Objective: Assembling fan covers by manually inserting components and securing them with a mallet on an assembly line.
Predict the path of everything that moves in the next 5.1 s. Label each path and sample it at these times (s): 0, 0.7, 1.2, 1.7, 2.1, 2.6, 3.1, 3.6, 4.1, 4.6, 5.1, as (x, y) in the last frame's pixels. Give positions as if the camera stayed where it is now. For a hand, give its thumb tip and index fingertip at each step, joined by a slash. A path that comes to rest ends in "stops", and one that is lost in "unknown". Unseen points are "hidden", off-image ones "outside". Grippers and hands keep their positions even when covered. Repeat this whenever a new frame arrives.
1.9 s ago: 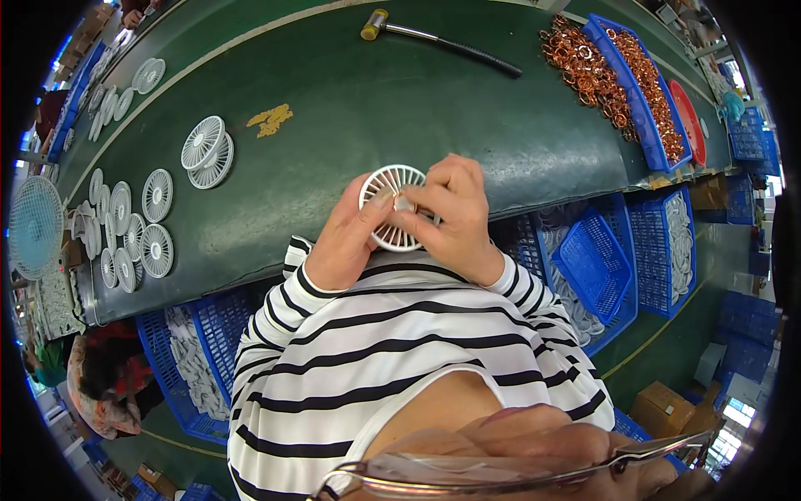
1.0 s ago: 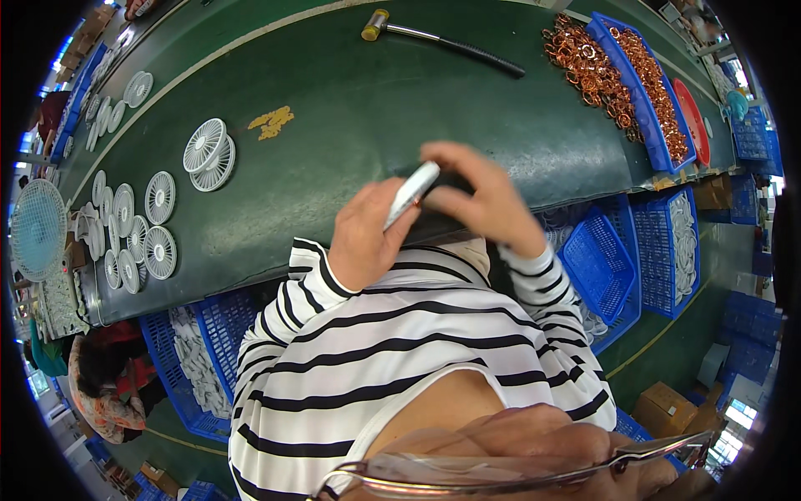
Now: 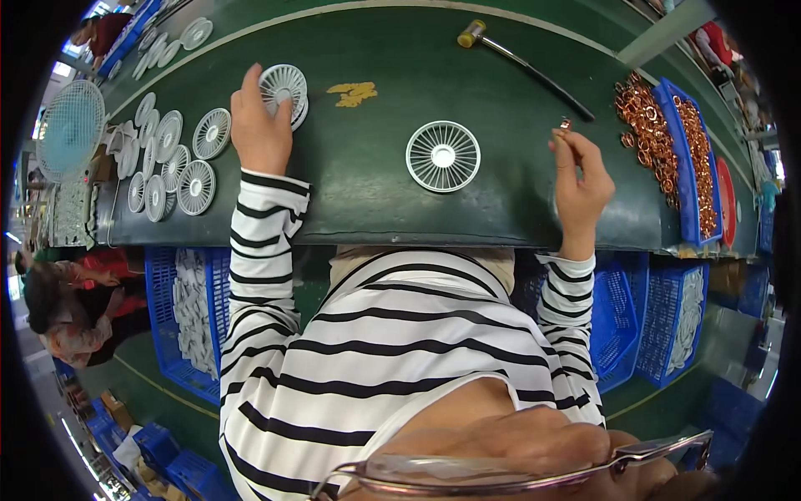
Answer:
white fan cover: (282, 91) (443, 152) (453, 204) (387, 138) stops
white fan cover: (297, 113) (297, 113) (297, 113) (297, 113) (297, 113) (293, 100) (448, 155) (445, 177) (450, 213) (368, 134) (339, 139)
copper ring: (564, 124) (453, 156) hidden hidden hidden hidden hidden hidden hidden hidden hidden
copper ring: hidden hidden hidden hidden hidden (576, 125) (460, 155) (443, 179) hidden hidden hidden
left hand: (286, 95)/(263, 68) (425, 146)/(429, 129) (444, 192)/(455, 167) (396, 143)/(385, 111) (399, 156)/(389, 118) (301, 106)/(289, 101) (431, 147)/(446, 136) (428, 181)/(440, 142) (448, 212)/(456, 173) (371, 149)/(352, 118) (300, 137)/(271, 115)
right hand: (557, 142)/(562, 135) (457, 177)/(456, 167) (453, 221)/(454, 197) (621, 119)/(628, 127) (629, 140)/(635, 144) (568, 140)/(575, 137) (452, 177)/(460, 172) (448, 194)/(451, 165) (442, 241)/(452, 209) (567, 136)/(580, 116) (634, 132)/(635, 136)

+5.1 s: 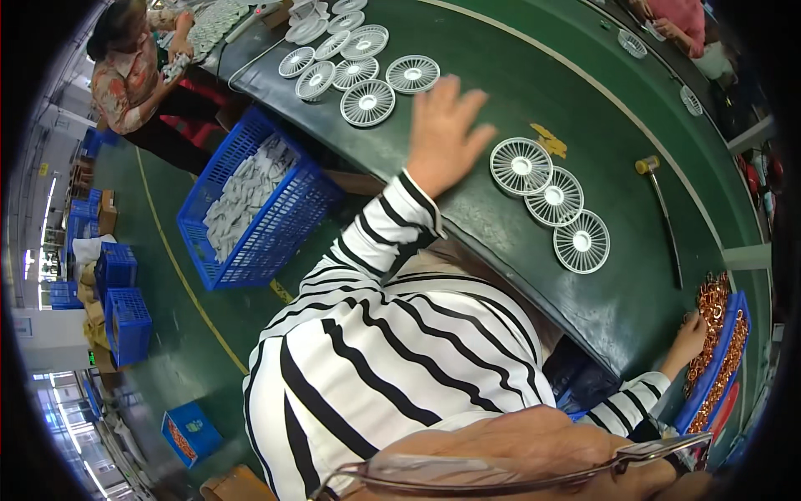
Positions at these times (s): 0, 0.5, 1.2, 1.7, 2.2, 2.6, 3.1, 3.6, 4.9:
white fan cover: (368, 103) (368, 89) (592, 239) (593, 236) (573, 267) (576, 270) (571, 275) (568, 279) (473, 127)
white fan cover: (412, 74) (412, 74) (412, 74) (412, 74) (412, 74) (412, 74) (412, 74) (412, 74) (444, 75)
copper ring: hidden (684, 287) (594, 245) (596, 243) (588, 260) (581, 273) (574, 283) (569, 287) hidden
left hand: (489, 134)/(482, 100) (377, 87)/(363, 80) (583, 211)/(591, 217) (573, 239)/(595, 204) (573, 256)/(590, 236) (571, 244)/(587, 245) (571, 278)/(587, 249) (563, 287)/(582, 263) (442, 78)/(433, 73)
right hand: (696, 311)/(694, 315) (681, 293)/(686, 290) (578, 254)/(592, 257) (590, 242)/(613, 237) (559, 277)/(579, 256) (566, 271)/(588, 268) (576, 290)/(586, 270) (571, 290)/(587, 264) (644, 288)/(655, 289)

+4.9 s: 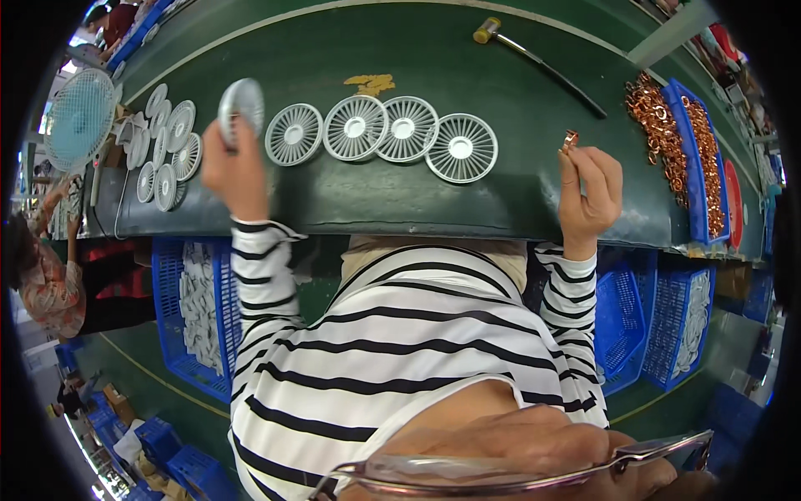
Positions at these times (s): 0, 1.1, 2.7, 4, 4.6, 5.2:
white fan cover: (242, 113) (476, 182) (543, 165) stops
white fan cover: (180, 125) (180, 125) (175, 121) (464, 163) (479, 202) (235, 131)
copper ring: hidden hidden (582, 143) (475, 163) hidden hidden
left hand: (240, 118)/(232, 118) (474, 181)/(474, 147) (187, 117)/(177, 115) (460, 180)/(450, 153) (475, 203)/(477, 160) (245, 127)/(221, 115)
right hand: (562, 152)/(573, 146) (482, 199)/(491, 176) (580, 154)/(586, 148) (474, 177)/(479, 169) (481, 213)/(478, 185) (642, 125)/(651, 138)

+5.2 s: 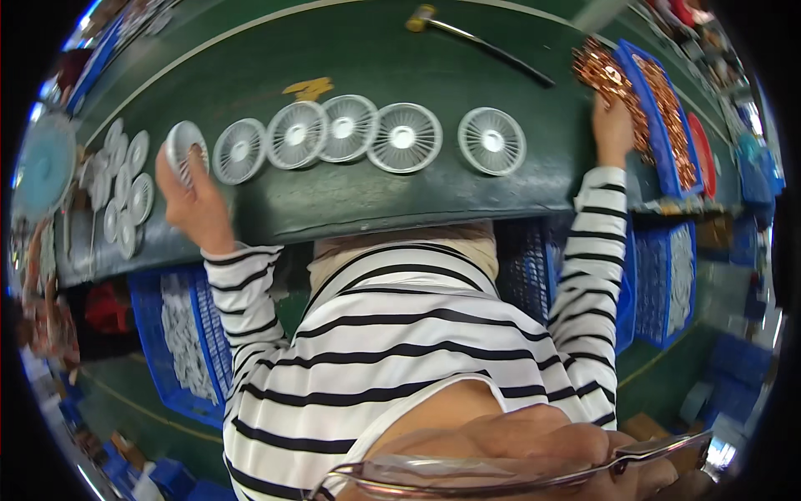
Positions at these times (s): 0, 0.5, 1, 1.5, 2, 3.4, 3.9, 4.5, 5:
yellow-headed mallet: (479, 44) (479, 44) (479, 44) (479, 44) (479, 44) (479, 44) (479, 44) (490, 46) (562, 145)
white fan cover: (186, 153) (216, 152) stops
white fan cover: (126, 233) (126, 233) (137, 228) (287, 159) (412, 159) (406, 205) (193, 121) (182, 165) (185, 163)
copper ring: hidden hidden (552, 111) (485, 137) (429, 155) hidden hidden hidden hidden
left hand: (196, 148)/(173, 140) (174, 164)/(146, 168) (149, 228)/(133, 233) (311, 168)/(288, 149) (407, 170)/(409, 142) (420, 225)/(424, 179) (212, 148)/(192, 127) (239, 137)/(221, 123) (499, 181)/(508, 109)
right hand: (598, 92)/(610, 104) (597, 100)/(604, 103) (548, 116)/(551, 113) (476, 156)/(482, 144) (426, 166)/(434, 165) (434, 212)/(418, 168) (518, 77)/(522, 51) (516, 69)/(523, 63) (585, 192)/(589, 156)

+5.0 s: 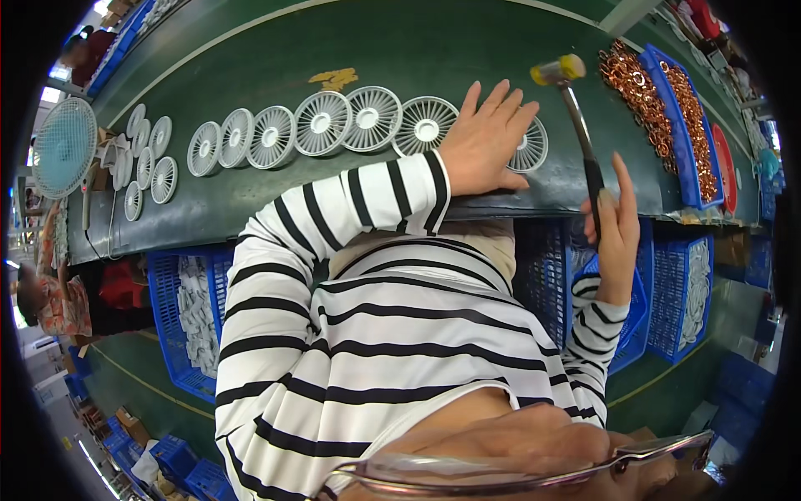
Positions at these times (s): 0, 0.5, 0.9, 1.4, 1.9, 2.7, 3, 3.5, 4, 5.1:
yellow-headed mallet: (584, 144) (597, 190) (567, 179) (605, 169) (516, 170) (570, 140) (513, 152) (474, 181) (578, 131) (444, 137)
white fan cover: (427, 129) (427, 129) (427, 129) (462, 140) (473, 141) (494, 99) stops
white fan cover: (369, 119) (369, 119) (369, 119) (369, 119) (369, 119) (418, 134) (423, 133) (420, 131) (429, 56) (429, 56)
white fan cover: (322, 123) (322, 123) (322, 123) (322, 123) (322, 123) (322, 123) (322, 123) (322, 123) (369, 142) (383, 96)
white fan cover: (272, 137) (272, 137) (272, 137) (272, 137) (272, 137) (272, 137) (272, 137) (272, 137) (272, 137) (296, 138)
white fan cover: (521, 142) (521, 140) (518, 137) (542, 102) stops
left hand: (521, 178)/(532, 105) (528, 173)/(522, 95) (516, 174)/(525, 83) (469, 172)/(487, 83) (480, 172)/(471, 67) (417, 169)/(434, 77) (422, 171)/(426, 66) (350, 156)/(347, 60) (388, 177)/(373, 83) (319, 161)/(296, 86)
right hand: (606, 194)/(611, 158) (610, 253)/(614, 218) (592, 237)/(589, 204) (612, 246)/(615, 210) (550, 219)/(543, 187) (590, 215)/(585, 175) (557, 206)/(548, 171) (529, 225)/(512, 196) (572, 209)/(562, 164) (497, 176)/(480, 148)

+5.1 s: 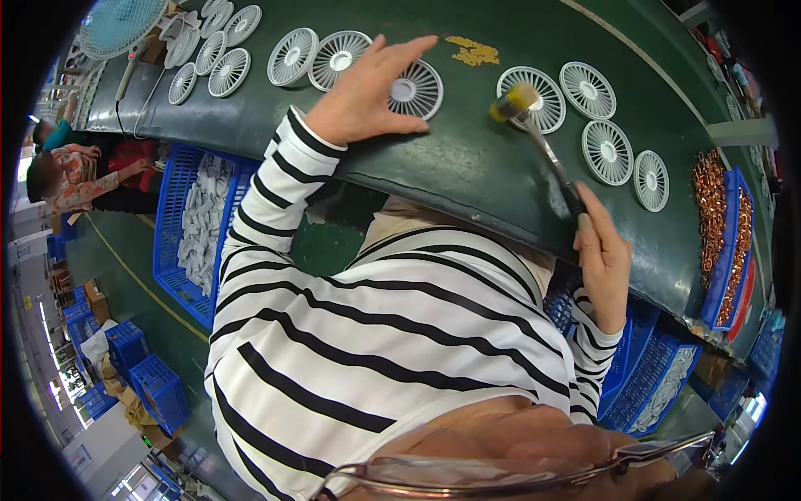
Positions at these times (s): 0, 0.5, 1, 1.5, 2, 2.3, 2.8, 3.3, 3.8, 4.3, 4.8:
yellow-headed mallet: (551, 160) (553, 130) (574, 126) (579, 123) (490, 152) (517, 124) (545, 99) (457, 158) (537, 79) (425, 117) (567, 167)
white fan cover: (407, 90) (436, 114) (438, 114) (417, 76) (455, 96) (486, 55) (521, 25) stops
white fan cover: (340, 60) (340, 60) (340, 60) (340, 60) (346, 61) (406, 98) (418, 106) (417, 109) (479, 52) stops
white fan cover: (293, 56) (293, 56) (293, 56) (293, 56) (293, 56) (293, 56) (293, 56) (293, 56) (374, 95) (378, 95) (487, 135)
left hand: (420, 124)/(435, 38) (450, 154)/(431, 37) (448, 144)/(454, 80) (432, 89)/(422, 71) (369, 78)/(330, 16) (423, 126)/(391, 44) (433, 137)/(376, 41) (332, 69)/(269, 19) (397, 122)/(349, 40) (393, 127)/(354, 48) (485, 179)/(514, 128)
right hand: (584, 223)/(581, 190) (585, 213)/(577, 176) (591, 177)/(581, 151) (593, 181)/(586, 151) (530, 211)/(527, 175) (556, 188)/(556, 155) (575, 193)/(574, 146) (516, 210)/(503, 176) (561, 176)/(554, 124) (477, 161)/(472, 131) (593, 203)/(616, 202)

